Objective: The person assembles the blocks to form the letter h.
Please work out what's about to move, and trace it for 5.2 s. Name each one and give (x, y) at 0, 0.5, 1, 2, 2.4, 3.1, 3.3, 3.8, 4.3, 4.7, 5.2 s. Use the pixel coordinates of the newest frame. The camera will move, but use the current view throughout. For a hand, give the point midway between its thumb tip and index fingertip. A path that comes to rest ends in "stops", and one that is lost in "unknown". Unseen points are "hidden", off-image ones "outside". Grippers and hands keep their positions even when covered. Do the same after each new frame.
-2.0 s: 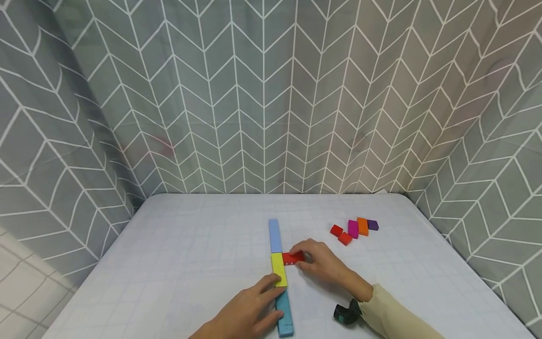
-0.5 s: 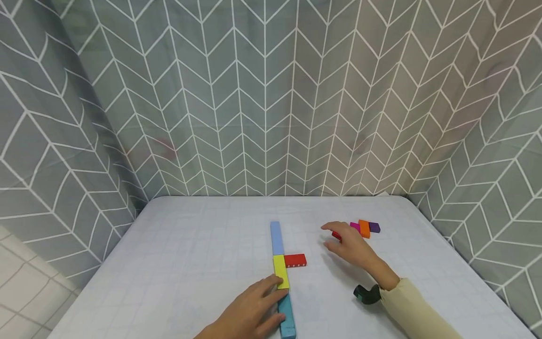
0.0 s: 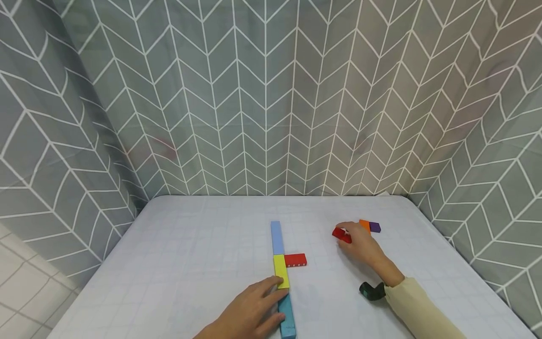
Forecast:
small red square block: (338, 233) (337, 235) (336, 236) (334, 239) (333, 238) (329, 238) (327, 240) (320, 249) (317, 252) (315, 255) (312, 258)
right hand: (338, 237) (338, 241) (337, 242) (334, 244) (334, 243) (330, 242) (328, 245) (320, 253) (316, 257) (314, 260) (311, 262)

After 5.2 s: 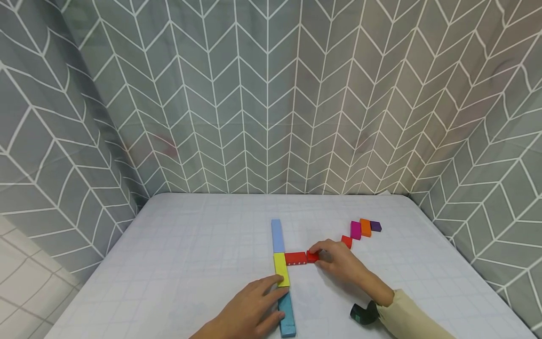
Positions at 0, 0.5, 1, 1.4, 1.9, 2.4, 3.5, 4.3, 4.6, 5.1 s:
small red square block: (346, 242) (346, 242) (346, 242) (346, 242) (346, 242) hidden (341, 246) (329, 254) stops
right hand: (312, 261) (311, 262) (311, 262) (311, 262) (311, 262) (317, 252) (337, 250) (327, 259) (325, 260) (324, 262)

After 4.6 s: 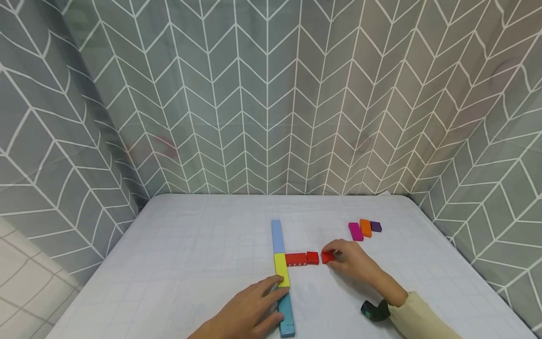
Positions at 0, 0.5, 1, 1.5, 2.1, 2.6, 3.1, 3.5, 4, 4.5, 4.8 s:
right hand: (325, 261) (324, 262) (323, 263) (323, 263) (322, 263) (321, 262) (322, 259) (337, 245) (347, 239) (358, 236) (363, 234)

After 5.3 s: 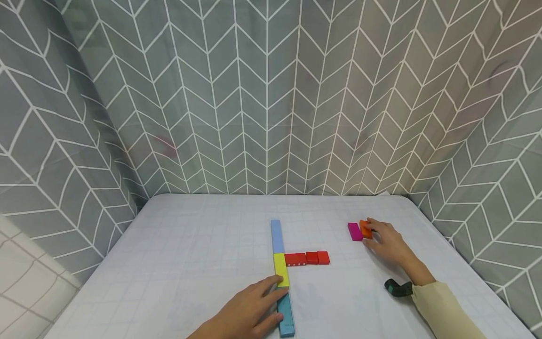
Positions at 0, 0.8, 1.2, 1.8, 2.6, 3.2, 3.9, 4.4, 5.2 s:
orange rectangular block: (366, 230) (369, 231) (359, 232) (349, 241) (339, 256) (332, 267) (329, 273) stops
right hand: (365, 236) (366, 236) (357, 236) (346, 246) (334, 262) (327, 272) (324, 278) (323, 279) (339, 258)

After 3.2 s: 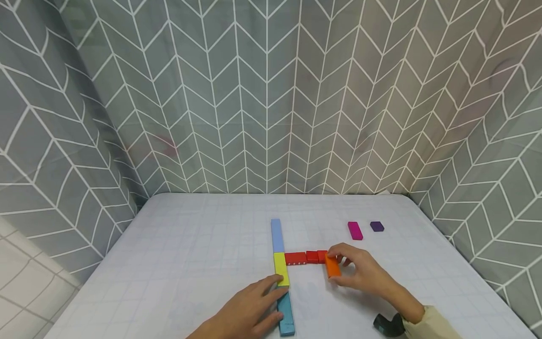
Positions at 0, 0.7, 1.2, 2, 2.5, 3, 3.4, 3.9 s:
right hand: (328, 271) (324, 278) (324, 278) (340, 257) (359, 233) (356, 238) stops

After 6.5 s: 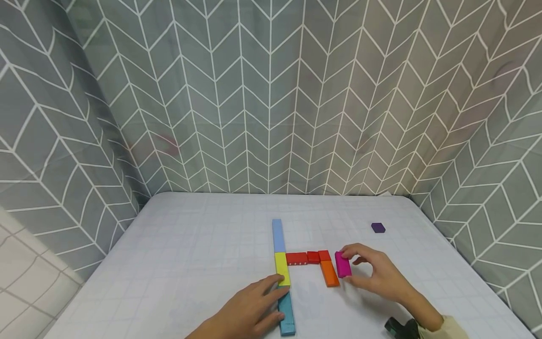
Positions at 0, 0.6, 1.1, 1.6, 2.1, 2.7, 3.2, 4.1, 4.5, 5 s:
magenta rectangular block: (343, 265) (342, 276) (341, 292) (341, 299) stops
right hand: (342, 271) (341, 283) (341, 300) (340, 308) (341, 311) (340, 310) (340, 301) (377, 232) (378, 233) (378, 239)

